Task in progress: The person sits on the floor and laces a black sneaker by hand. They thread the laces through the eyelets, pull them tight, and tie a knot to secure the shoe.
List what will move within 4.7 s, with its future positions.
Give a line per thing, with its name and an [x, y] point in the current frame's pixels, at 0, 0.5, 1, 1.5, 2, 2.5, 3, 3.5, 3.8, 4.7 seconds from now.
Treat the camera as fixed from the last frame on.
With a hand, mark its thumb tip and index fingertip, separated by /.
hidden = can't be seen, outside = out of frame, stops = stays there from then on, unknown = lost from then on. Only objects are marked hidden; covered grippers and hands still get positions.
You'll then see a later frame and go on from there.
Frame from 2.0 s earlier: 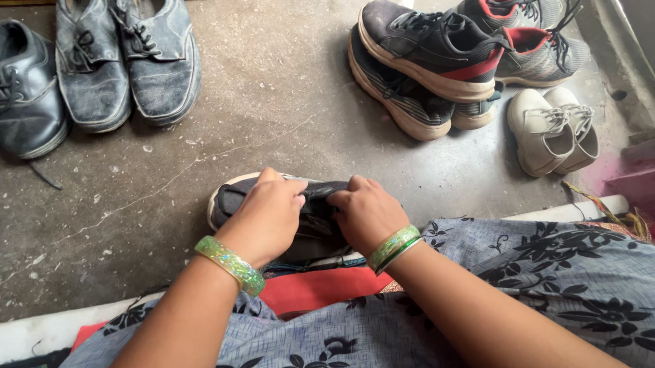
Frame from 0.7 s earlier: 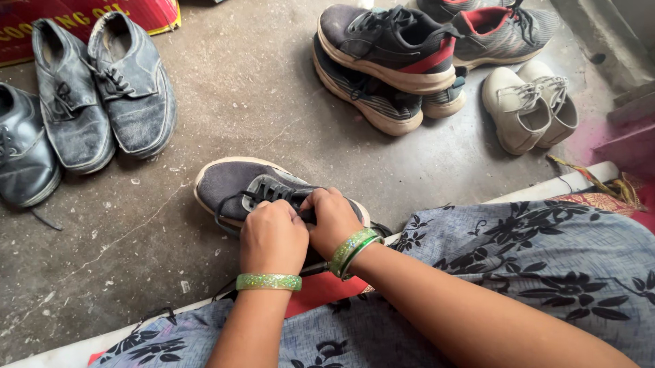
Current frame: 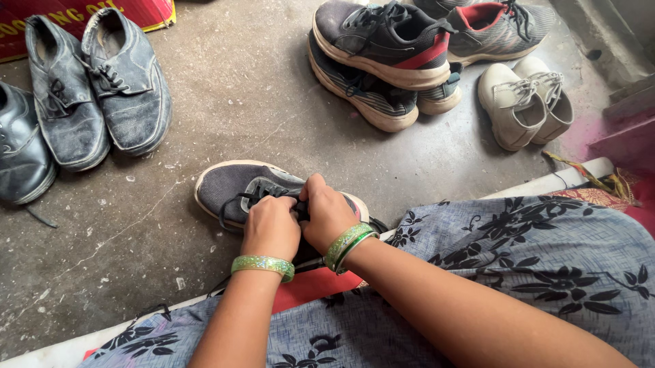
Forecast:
black sneaker with red heel and cream sole: [278, 200] [278, 201] [278, 202] [279, 208] [271, 207] [274, 206] [267, 205] [267, 203] [266, 199] [256, 194]
black shoelace: [278, 196] [268, 195] [285, 199] [290, 201] [254, 211] [298, 192] [288, 188] [286, 187] [261, 173] [274, 187]
left hand: [291, 210]/[295, 200] [291, 206]/[294, 200] [295, 205]/[293, 198] [278, 176]/[273, 179] [40, 135]/[57, 147] [291, 194]/[289, 192] [291, 189]/[287, 188] [288, 189]/[283, 190] [288, 185]/[282, 185] [282, 189]/[272, 172]
right hand: [303, 219]/[308, 196] [307, 220]/[306, 203] [306, 213]/[306, 200] [307, 222]/[302, 209] [304, 213]/[304, 202] [306, 193]/[308, 188] [304, 188]/[309, 185] [303, 186]/[309, 184] [302, 185]/[307, 183] [298, 188]/[295, 179]

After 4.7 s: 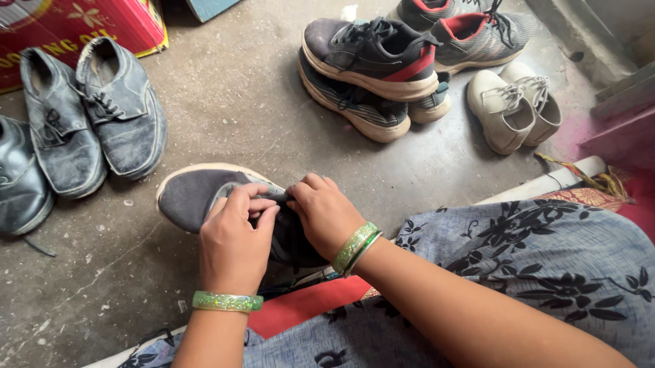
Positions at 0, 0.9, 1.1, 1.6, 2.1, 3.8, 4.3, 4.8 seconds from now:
black sneaker with red heel and cream sole: [251, 213] [246, 285] [231, 295] [265, 255] [275, 244] [253, 246] [259, 244] [265, 234]
black shoelace: [268, 204] [192, 238] [186, 243] [262, 230] [257, 206] [242, 222] [233, 232] [265, 217]
left hand: [276, 206]/[265, 190] outside outside [254, 219]/[258, 215] [253, 248]/[270, 238] [101, 150]/[110, 138] [139, 165]/[149, 169] [266, 214]/[267, 203]
right hand: [292, 204]/[290, 195] [284, 249]/[273, 240] [277, 250]/[266, 244] [302, 230]/[311, 218] [311, 217]/[306, 211] [289, 203]/[294, 183] [295, 240]/[294, 223] [291, 225]/[289, 215]

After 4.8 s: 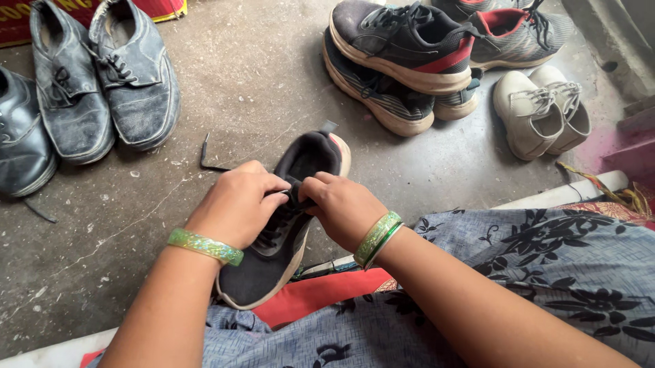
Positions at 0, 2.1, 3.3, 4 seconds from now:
black sneaker with red heel and cream sole: [281, 218] [286, 219] [295, 207] [292, 191]
black shoelace: [283, 199] [278, 202] [299, 197] [296, 189]
left hand: [285, 196]/[286, 186] [150, 136]/[139, 117] [298, 191]/[298, 188] [283, 185]/[290, 178]
right hand: [308, 210]/[307, 200] [312, 207]/[303, 188] [318, 201]/[312, 188] [310, 197]/[308, 173]

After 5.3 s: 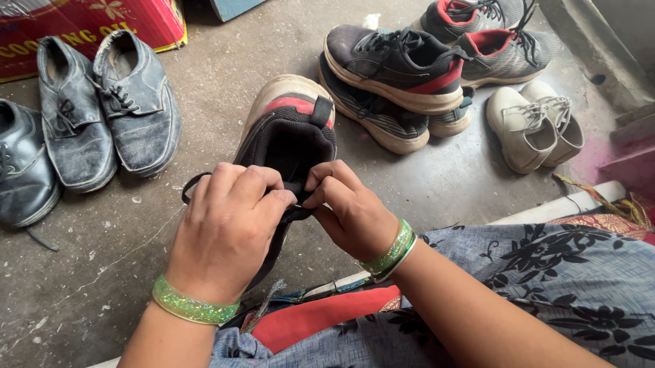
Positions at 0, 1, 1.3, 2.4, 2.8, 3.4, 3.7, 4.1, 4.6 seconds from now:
black sneaker with red heel and cream sole: [278, 179] [277, 222] [281, 221] [277, 209] [287, 226] [290, 223] [291, 223] [290, 223] [300, 221]
black shoelace: [295, 208] [285, 214] [287, 218] [286, 226] [313, 236] [307, 215] stops
left hand: [280, 209]/[288, 197] [279, 210]/[285, 202] [276, 214]/[280, 207] [276, 202]/[277, 197] [298, 205]/[296, 201] [299, 206]/[294, 190] [295, 200]/[289, 189] [304, 206]/[299, 206] [298, 199]/[291, 185]
right hand: [312, 212]/[314, 204] [302, 225]/[298, 209] [304, 221]/[304, 213] [299, 219]/[303, 176] [304, 205]/[310, 182] [317, 194]/[316, 178] [318, 194]/[324, 181] [318, 193]/[323, 181] [314, 195]/[311, 182]

